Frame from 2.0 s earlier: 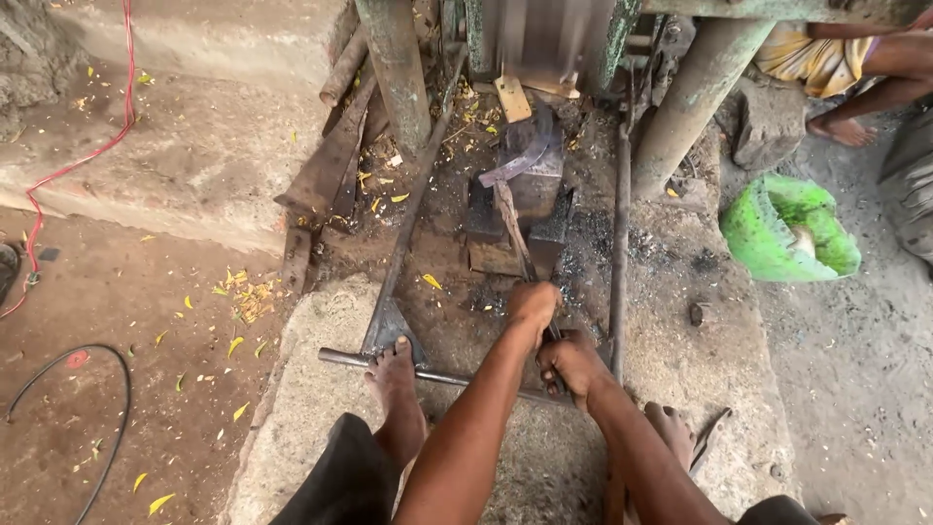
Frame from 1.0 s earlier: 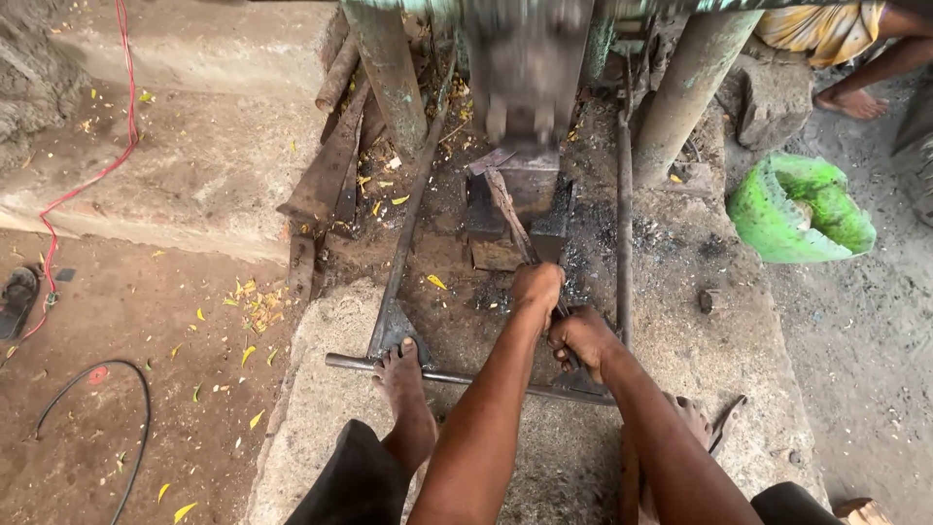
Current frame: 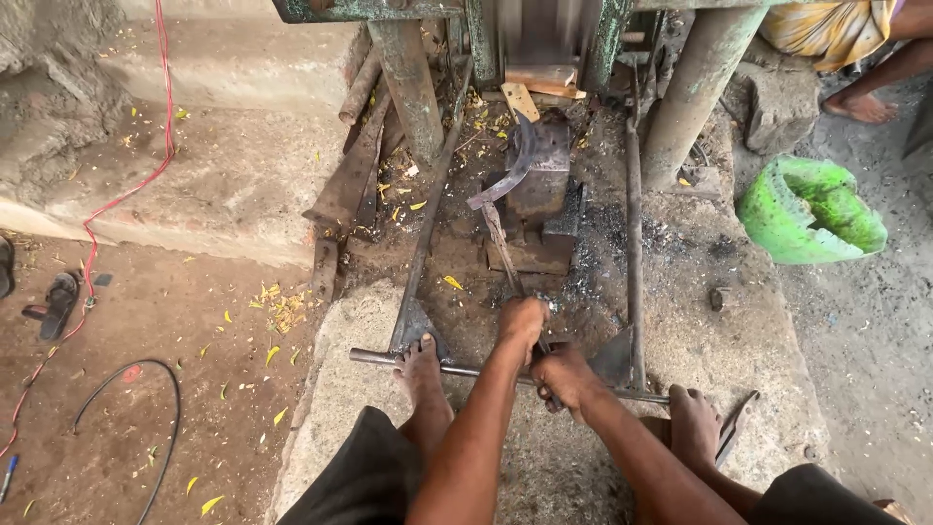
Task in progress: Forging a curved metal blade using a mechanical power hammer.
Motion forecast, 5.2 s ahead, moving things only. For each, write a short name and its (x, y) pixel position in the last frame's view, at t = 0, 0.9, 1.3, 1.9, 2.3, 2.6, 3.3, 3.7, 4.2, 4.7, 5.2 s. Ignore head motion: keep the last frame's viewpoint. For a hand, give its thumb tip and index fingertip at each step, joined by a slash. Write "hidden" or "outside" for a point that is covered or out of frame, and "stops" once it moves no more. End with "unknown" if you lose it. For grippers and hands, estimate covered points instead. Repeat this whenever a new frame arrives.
long metal tongs: (509, 268) (489, 297) (493, 286) (507, 273) (512, 262) (512, 259) (520, 253) (525, 247) (538, 241) (534, 246) (528, 261)
dark curved sickle blade: (518, 169) (520, 194) (526, 185) (536, 173) (534, 167) (534, 163) (536, 158) (536, 154) (527, 157) (533, 156) (536, 166)
left hand: (542, 312)/(545, 314) (516, 349)/(513, 351) (521, 340)/(519, 341) (534, 325)/(530, 326) (543, 313)/(541, 314) (544, 309)/(541, 313) (553, 300)/(554, 304) (559, 289)/(563, 295) (576, 278)/(577, 284) (572, 287)/(573, 294) (564, 304)/(561, 311)
right hand: (534, 377)/(536, 370) (489, 417)/(490, 407) (494, 403)/(496, 398) (509, 384)/(512, 381) (523, 373)/(525, 369) (526, 371)/(527, 364) (537, 358)/(537, 354) (546, 349)/(546, 343) (577, 340)/(574, 338) (568, 352)/(564, 344) (553, 368)/(552, 364)

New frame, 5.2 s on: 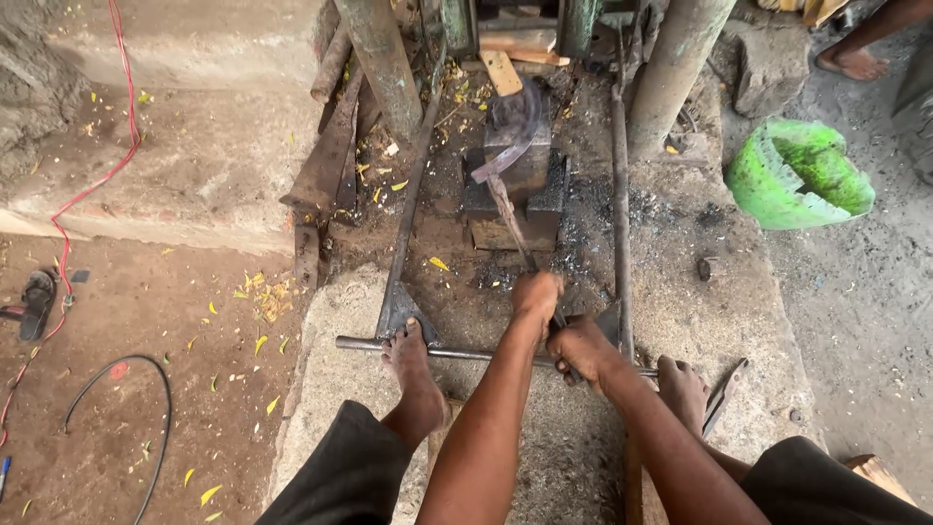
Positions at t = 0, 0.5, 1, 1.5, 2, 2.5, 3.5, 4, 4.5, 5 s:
long metal tongs: (520, 242) (512, 252) (501, 257) (489, 270) (496, 253) (503, 244) (515, 228) (517, 227) (518, 221) (512, 226)
dark curved sickle blade: (525, 140) (530, 147) (533, 148) (529, 159) (526, 147) (523, 139) (524, 131) (516, 135) (512, 126) (507, 129)
left hand: (560, 285)/(557, 292) (545, 299)/(549, 304) (524, 308)/(526, 309) (514, 325)/(509, 325) (522, 307)/(520, 307) (532, 293)/(531, 294) (549, 279)/(547, 284) (554, 271)/(555, 279) (557, 260)/(557, 268) (550, 269)/(544, 269)
right hand: (550, 352)/(548, 348) (532, 370)/(530, 361) (504, 375)/(504, 368) (487, 395)/(488, 386) (500, 372)/(499, 363) (513, 358)/(514, 350) (537, 340)/(534, 328) (546, 336)/(543, 329) (555, 325)/(550, 315) (552, 334)/(547, 325)

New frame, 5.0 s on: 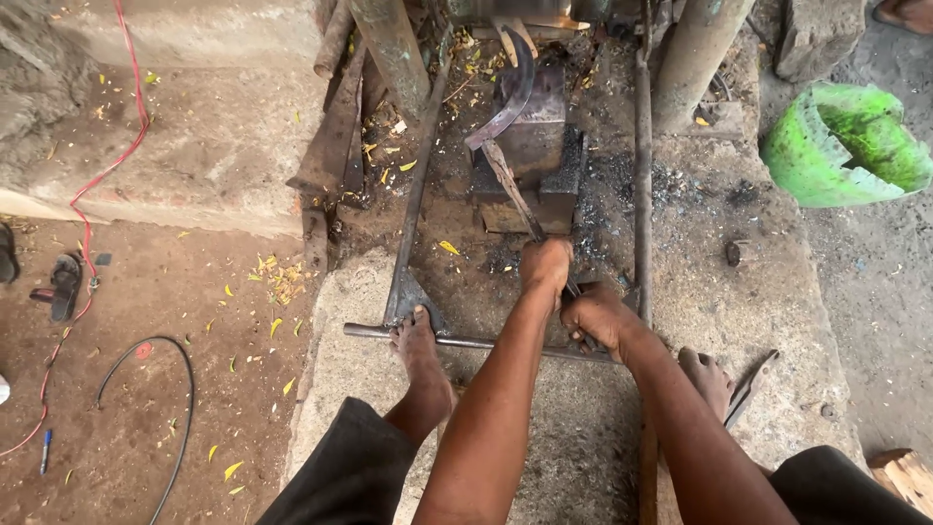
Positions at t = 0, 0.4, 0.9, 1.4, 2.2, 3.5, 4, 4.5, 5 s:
long metal tongs: (523, 209) (515, 216) (511, 234) (493, 255) (515, 240) (531, 205) (530, 214) stops
dark curved sickle blade: (516, 102) (508, 112) (512, 128) (519, 135) (538, 121) (518, 103) (530, 104) (539, 96) (559, 101)
left hand: (565, 253)/(558, 253) (558, 260)/(560, 267) (550, 279)/(547, 284) (524, 305)/(525, 310) (550, 290)/(548, 292) (573, 247)/(570, 253) (569, 259)/(572, 266) (564, 258)/(565, 264) (557, 266)/(557, 270)
right hand: (566, 324)/(561, 314) (556, 334)/(555, 326) (537, 353)/(536, 343) (502, 385)/(505, 376) (529, 364)/(530, 357) (568, 319)/(569, 314) (564, 330)/(568, 325) (553, 333)/(555, 325) (537, 337)/(542, 337)

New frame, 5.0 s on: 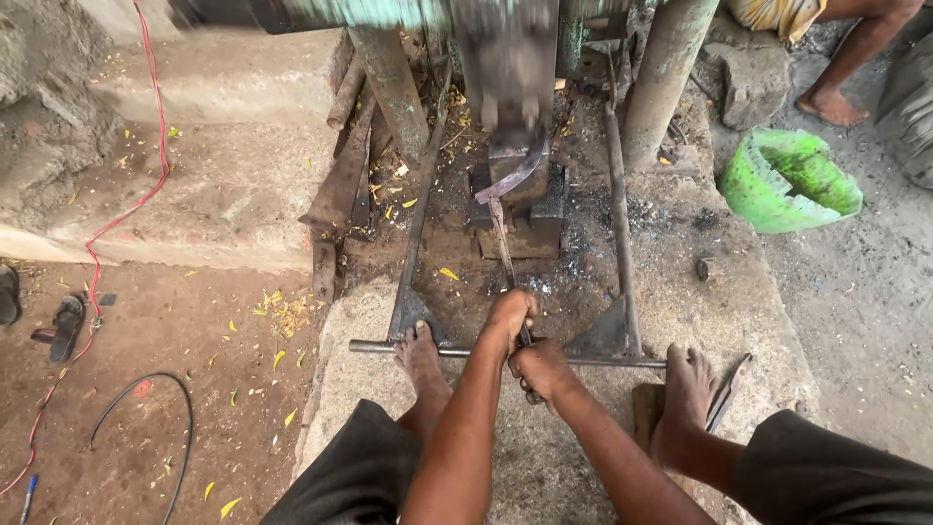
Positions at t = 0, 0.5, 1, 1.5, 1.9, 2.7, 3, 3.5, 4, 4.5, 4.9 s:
long metal tongs: (506, 264) (513, 305) (627, 274) (695, 259) (689, 300) (572, 361) (569, 361) (572, 365) (563, 373) stops
dark curved sickle blade: (528, 165) (532, 196) (674, 176) (718, 168) (683, 201) stops
left hand: (533, 307)/(532, 310) (542, 352)/(543, 356) (570, 313)/(564, 321) (521, 335)/(510, 337) (535, 337)/(530, 336) (534, 360)/(529, 382) (523, 380)/(512, 398) (519, 399)/(506, 410) (513, 406)/(498, 412) stops
right hand: (514, 368)/(519, 368) (522, 427)/(525, 421) (631, 365)/(623, 364) (694, 304)/(690, 306) (690, 324)/(683, 319) (664, 357)/(669, 360) (665, 378)/(663, 345) (587, 420)/(582, 427) (561, 440)/(563, 445) stops

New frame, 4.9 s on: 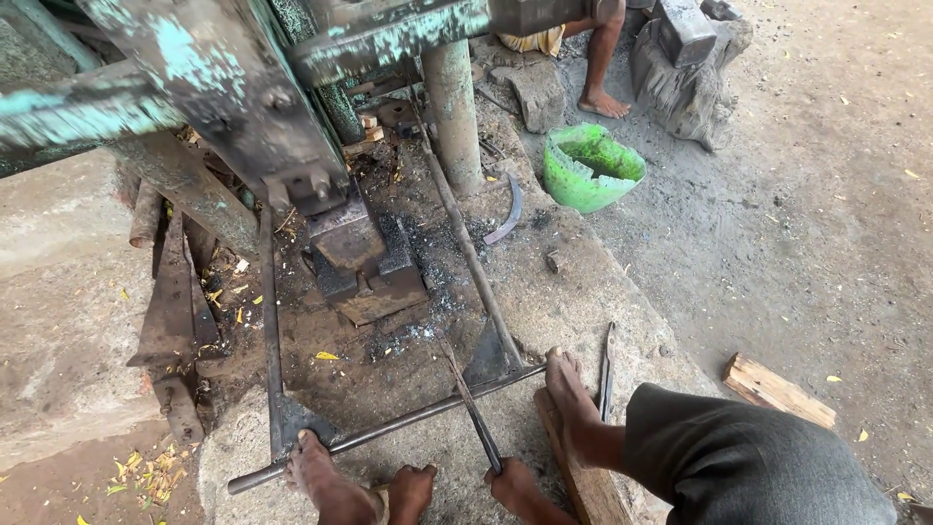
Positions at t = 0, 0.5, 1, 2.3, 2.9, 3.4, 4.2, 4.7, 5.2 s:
left hand: (432, 466)/(422, 478) (431, 470)/(425, 494) (431, 471)/(421, 484) (439, 463)/(423, 476) (438, 476)/(436, 472) (439, 479)/(435, 476) (447, 444)/(441, 477) (511, 466)/(483, 471) (491, 450)/(487, 462)
right hand: (493, 474)/(495, 479) (490, 480)/(490, 482) (486, 475)/(490, 482) (519, 361)/(532, 350) (551, 389)/(529, 342) (550, 391)/(528, 346) (539, 386)/(532, 352) (560, 395)/(533, 358) (551, 404)/(533, 387)

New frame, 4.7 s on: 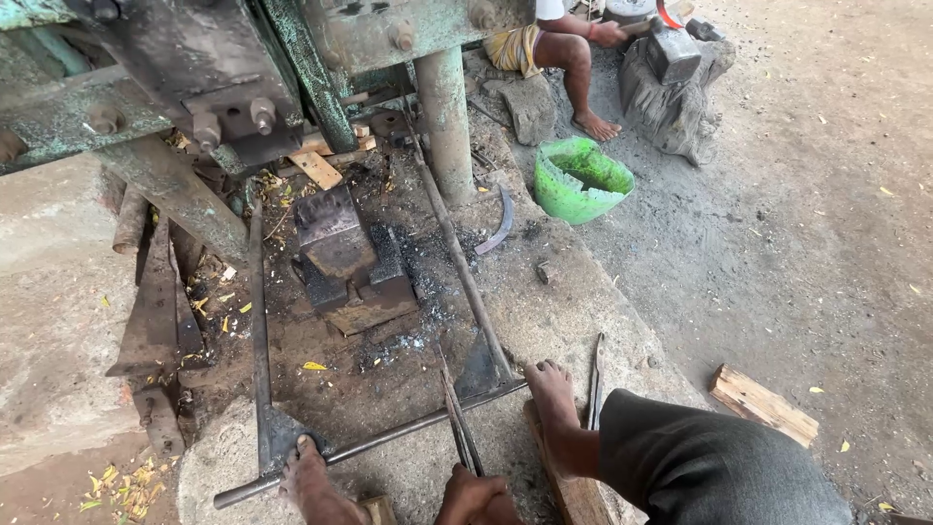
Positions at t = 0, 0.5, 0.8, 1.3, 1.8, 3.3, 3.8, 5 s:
long metal tongs: (456, 417) (460, 412) (467, 412) (519, 291) (504, 239) (500, 230) (508, 274) (431, 251)
red-hot curved blade: (666, 15) (666, 15) (666, 15) (666, 15) (666, 15) (477, 173) (452, 216) (306, 198)
left hand: (501, 481)/(472, 486) (481, 466)/(477, 478) (431, 456)/(435, 474) (445, 477)/(442, 484) (438, 456)/(437, 455) (445, 464)/(445, 465) (452, 398)/(454, 399) (450, 391)/(450, 388)
right hand: (551, 410)/(524, 372) (543, 419)/(525, 402) (462, 452)/(454, 452) (513, 322)/(507, 311) (506, 262)/(504, 245) (496, 252)/(497, 237) (528, 314)/(516, 298) (460, 292)/(454, 288)

